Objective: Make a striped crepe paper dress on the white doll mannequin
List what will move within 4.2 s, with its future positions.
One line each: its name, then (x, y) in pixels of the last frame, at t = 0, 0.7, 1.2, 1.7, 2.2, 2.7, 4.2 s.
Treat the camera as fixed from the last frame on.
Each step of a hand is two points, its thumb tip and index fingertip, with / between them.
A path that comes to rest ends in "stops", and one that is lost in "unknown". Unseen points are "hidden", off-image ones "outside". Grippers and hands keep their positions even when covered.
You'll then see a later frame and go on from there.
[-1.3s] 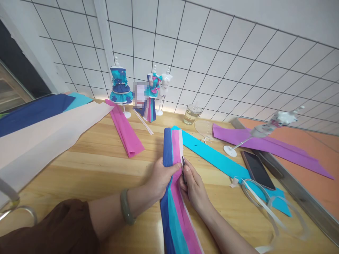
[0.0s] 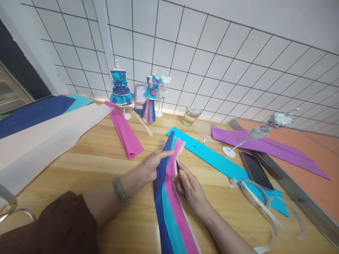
left hand: (176, 151)/(178, 152) (178, 156)/(175, 150) (177, 154)/(174, 150) (182, 161)/(179, 154) (184, 163)/(179, 158) (182, 164)/(179, 158) (180, 156)/(176, 153)
right hand: (180, 170)/(172, 161) (181, 170)/(175, 160) (183, 168)/(180, 156) (185, 167)/(183, 156) (185, 167)/(180, 157) stops

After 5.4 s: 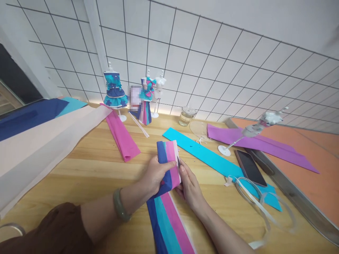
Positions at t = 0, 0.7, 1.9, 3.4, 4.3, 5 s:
striped crepe paper sheet: (162, 202) (163, 203) (163, 204) (163, 208) (164, 208) (164, 214)
left hand: (179, 162)/(175, 158) (180, 163)/(176, 158) (174, 155)/(169, 149) (179, 162)/(173, 151) (179, 162)/(173, 150) (181, 163)/(174, 153)

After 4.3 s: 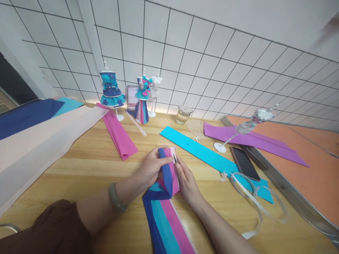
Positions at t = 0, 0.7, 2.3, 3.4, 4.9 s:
striped crepe paper sheet: (160, 203) (161, 209) (160, 209) (139, 198) (129, 206)
black and yellow thread snips: (175, 161) (176, 161) hidden (167, 179) (167, 179)
thin pale pink paper trimming: hidden hidden hidden (179, 149) (163, 148)
left hand: (174, 158)/(169, 148) (176, 160)/(170, 150) (175, 158)/(170, 148) (123, 102)/(125, 94) (159, 140)/(160, 148)

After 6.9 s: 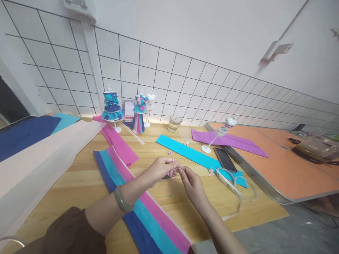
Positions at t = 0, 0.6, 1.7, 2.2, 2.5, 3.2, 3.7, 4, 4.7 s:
thin pale pink paper trimming: (174, 169) (174, 155) hidden (187, 141) stops
small pink paper scrap: (169, 153) (169, 153) (169, 153) (169, 153) (169, 153) (169, 152) (169, 154) (176, 140) hidden
left hand: (183, 161)/(181, 171) (181, 160)/(183, 158) (163, 150)/(160, 146) (163, 153)/(161, 149) stops
right hand: (180, 170)/(176, 175) (177, 158)/(174, 160) unknown

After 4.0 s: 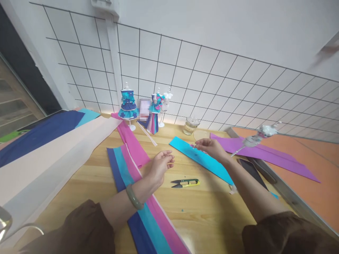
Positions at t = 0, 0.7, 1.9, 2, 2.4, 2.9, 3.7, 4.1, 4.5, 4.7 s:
striped crepe paper sheet: (144, 210) (144, 210) (155, 213) (163, 212) (202, 211) (312, 209) (182, 200) (191, 188) (205, 198) (199, 204)
left hand: (173, 157)/(172, 153) (175, 159)/(174, 155) (179, 154)/(180, 149) (184, 157)/(186, 153) (200, 167)/(200, 173) (191, 161)/(216, 194) (182, 212)/(189, 203) (170, 192)/(175, 185) (162, 193)/(165, 188) (169, 189)/(162, 188)
right hand: (194, 147)/(195, 147) (196, 149)/(196, 145) (172, 213)/(176, 217) (184, 214)/(189, 217) unknown

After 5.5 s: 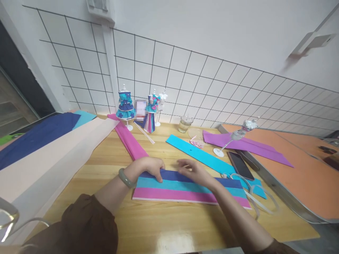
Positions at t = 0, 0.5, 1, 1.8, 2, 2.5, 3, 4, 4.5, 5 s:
striped crepe paper sheet: (191, 188) (191, 189) (191, 189) (191, 189) (191, 189) (191, 189) (191, 189) (205, 183) (201, 175) (197, 173)
white doll mannequin on a stand: (238, 135) (238, 135) (241, 134) (184, 135) (181, 136) (182, 135) (165, 117) (172, 130) (172, 121) (164, 117)
left hand: (162, 184)/(161, 179) (169, 176)/(168, 168) (169, 174)/(168, 167) (184, 151)/(180, 142) (178, 148)/(177, 137) (178, 150)/(180, 144) (167, 132)/(167, 135) (171, 135)/(169, 144) (175, 145)/(168, 139) (164, 127)/(166, 132)

